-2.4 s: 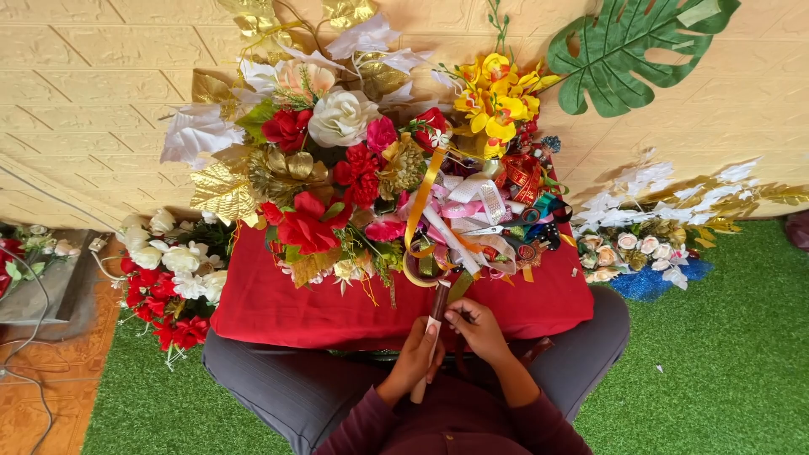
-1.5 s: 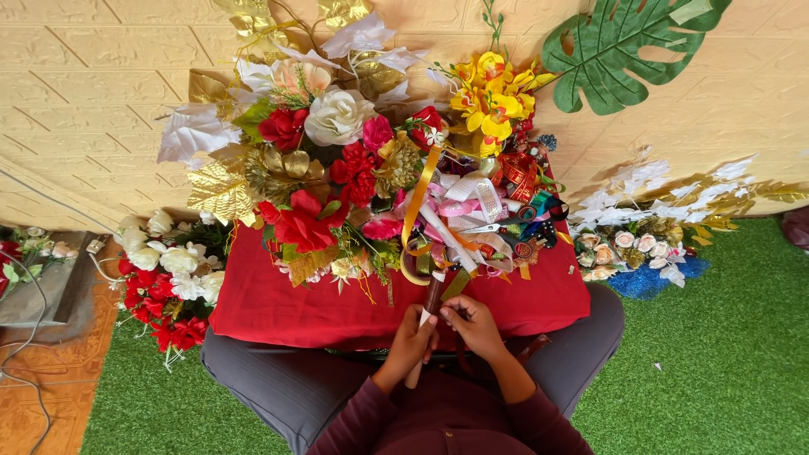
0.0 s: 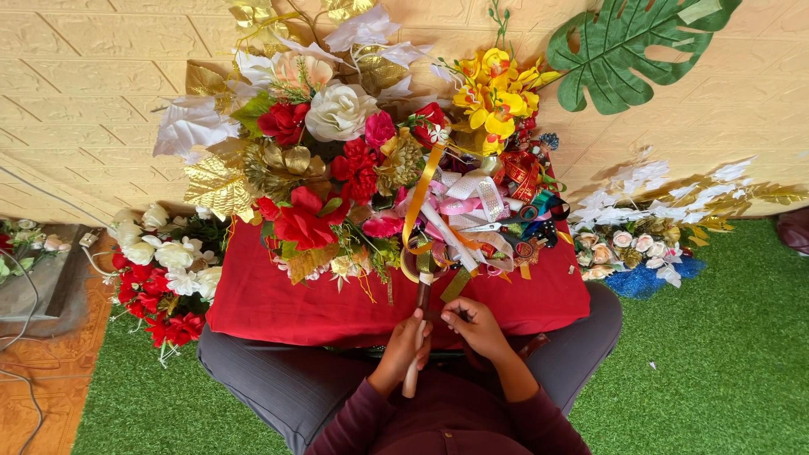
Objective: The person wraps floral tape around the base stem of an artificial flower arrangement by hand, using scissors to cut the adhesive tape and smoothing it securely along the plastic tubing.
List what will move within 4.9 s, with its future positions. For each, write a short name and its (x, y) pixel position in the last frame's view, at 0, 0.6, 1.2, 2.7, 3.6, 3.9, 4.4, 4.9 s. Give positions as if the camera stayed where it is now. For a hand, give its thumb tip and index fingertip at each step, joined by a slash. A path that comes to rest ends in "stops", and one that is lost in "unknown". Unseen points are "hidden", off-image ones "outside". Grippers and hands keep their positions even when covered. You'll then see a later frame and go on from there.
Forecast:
white plastic tube partly wrapped in brown: (418, 329) (432, 347) (443, 340) (432, 340) stops
brown floral tape strip: (435, 316) (446, 331) stops
left hand: (419, 308)/(427, 338) (439, 330)/(437, 358) (444, 337)/(456, 338) (419, 321)/(440, 355) (422, 322)/(436, 355) (425, 322)/(436, 359) (424, 320)/(440, 356) (441, 334)/(444, 337)
right hand: (443, 314)/(442, 318) (439, 338)/(430, 325) (448, 332)/(443, 325) (447, 332)/(448, 334) stops

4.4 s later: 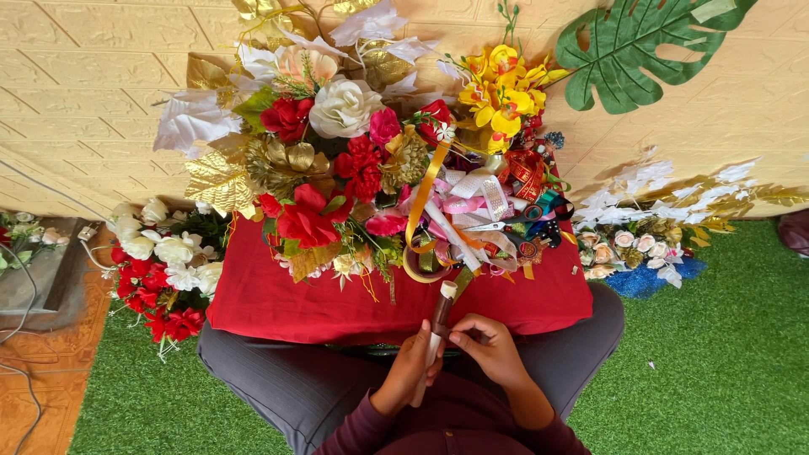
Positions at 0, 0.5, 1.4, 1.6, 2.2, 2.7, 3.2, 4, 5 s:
white plastic tube partly wrapped in brown: (434, 343) (437, 340) (439, 340) (439, 340) (439, 344) (438, 347) (439, 347) (442, 328) (439, 327)
left hand: (425, 321)/(440, 357) (443, 335)/(445, 337) (437, 330)/(444, 343) (433, 328)/(443, 347) (431, 328)/(452, 348) (430, 327)/(451, 355) (433, 327)/(454, 355) (438, 334)/(452, 340) (430, 329)/(448, 342)
right hand: (452, 335)/(451, 337) (453, 329)/(455, 334) (453, 329)/(454, 335) (452, 328)/(453, 335) (450, 331)/(453, 337) (448, 335)/(437, 328) (451, 336)/(438, 333) (459, 320)/(456, 322) (457, 325)/(455, 327)

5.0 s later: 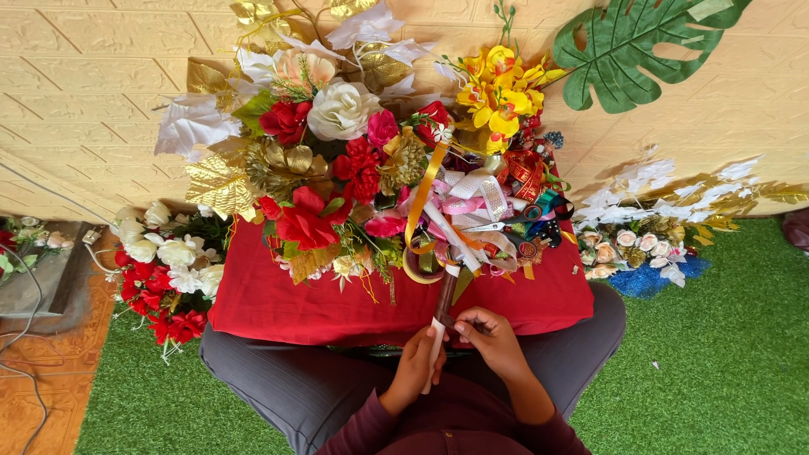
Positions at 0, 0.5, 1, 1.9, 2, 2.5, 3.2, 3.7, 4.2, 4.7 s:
left hand: (430, 329)/(448, 342) (431, 329)/(448, 339) (434, 332)/(437, 314) (434, 331)/(437, 310) (435, 332)/(438, 312) (432, 331)/(436, 321) (434, 335)/(453, 346) (439, 331)/(461, 337) (440, 337)/(447, 337) (434, 331)/(449, 339)

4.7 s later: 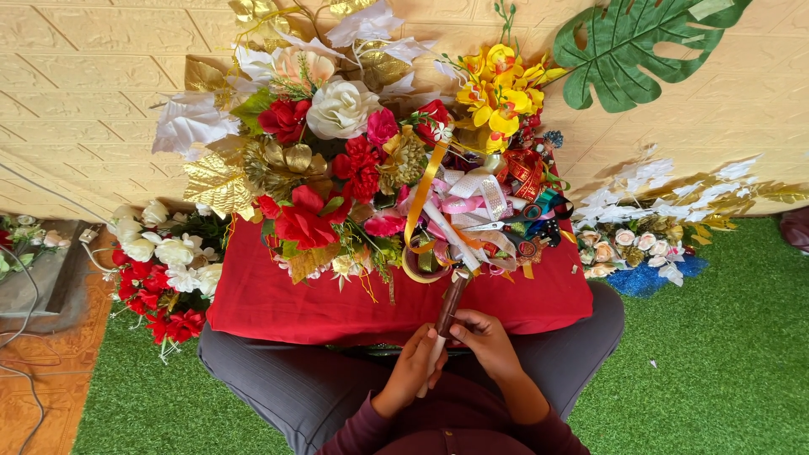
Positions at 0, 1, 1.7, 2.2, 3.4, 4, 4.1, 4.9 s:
left hand: (434, 330)/(448, 338) (436, 332)/(452, 341) (425, 325)/(431, 345) (429, 327)/(442, 341) (443, 337)/(448, 346) (429, 329)/(436, 339) stops
right hand: (450, 328)/(443, 318) (454, 326)/(446, 319) (453, 333)/(451, 337) (454, 326)/(448, 326) (454, 325)/(445, 320) (450, 330)/(448, 330) stops

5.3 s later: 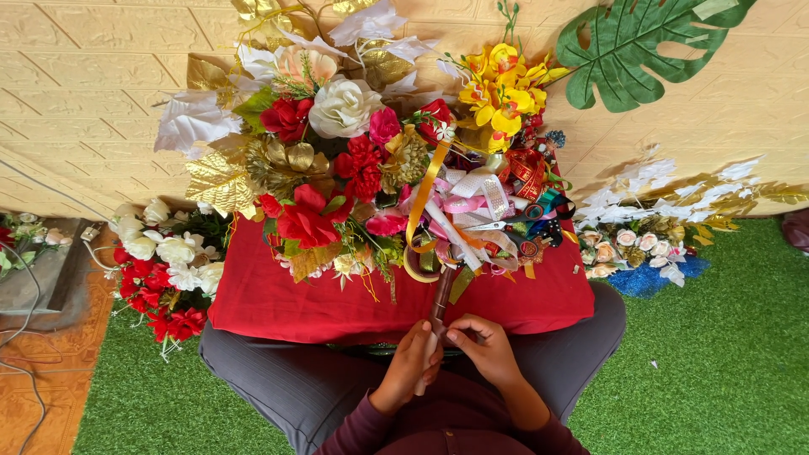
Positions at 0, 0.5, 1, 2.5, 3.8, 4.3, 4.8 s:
white plastic tube partly wrapped in brown: (435, 329) (445, 333) (446, 332) (435, 332) (434, 337) (437, 342) (439, 348)
left hand: (428, 323)/(441, 337) (440, 332)/(446, 344) (442, 334)/(445, 346) (427, 322)/(443, 336) (431, 325)/(438, 358) (434, 330)/(437, 364) (433, 336)/(435, 371)
right hand: (449, 333)/(447, 335) (450, 325)/(447, 322) (453, 326)/(449, 320) (452, 333)/(453, 338) (448, 334)/(449, 340) (447, 338)/(446, 339) (447, 344)/(430, 335)

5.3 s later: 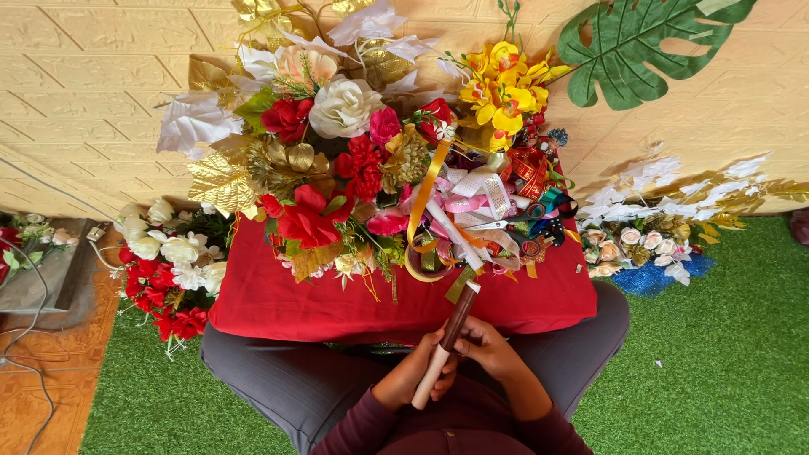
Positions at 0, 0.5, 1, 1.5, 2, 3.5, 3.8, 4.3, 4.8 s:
white plastic tube partly wrapped in brown: (445, 345) (444, 333) (439, 324) (437, 324) (435, 320) (435, 314) (436, 314) (435, 315) (434, 320)
brown floral tape strip: (455, 339) (456, 328) (451, 320) (447, 320) (447, 316) stops
left hand: (443, 327)/(447, 369) (451, 341)/(448, 348) (429, 314)/(447, 337) (431, 311)/(439, 336) (436, 316)/(435, 327) (434, 306)/(439, 313) (434, 305)/(439, 315) (437, 307)/(440, 317) (437, 310)/(438, 326)
right hand: (453, 342)/(444, 334) (455, 327)/(448, 328) (455, 321)/(453, 325) (449, 321)/(446, 324) (449, 317)/(448, 321) (444, 320)/(445, 319) (444, 320)/(445, 318) (445, 317)/(444, 319) (442, 310)/(440, 315)

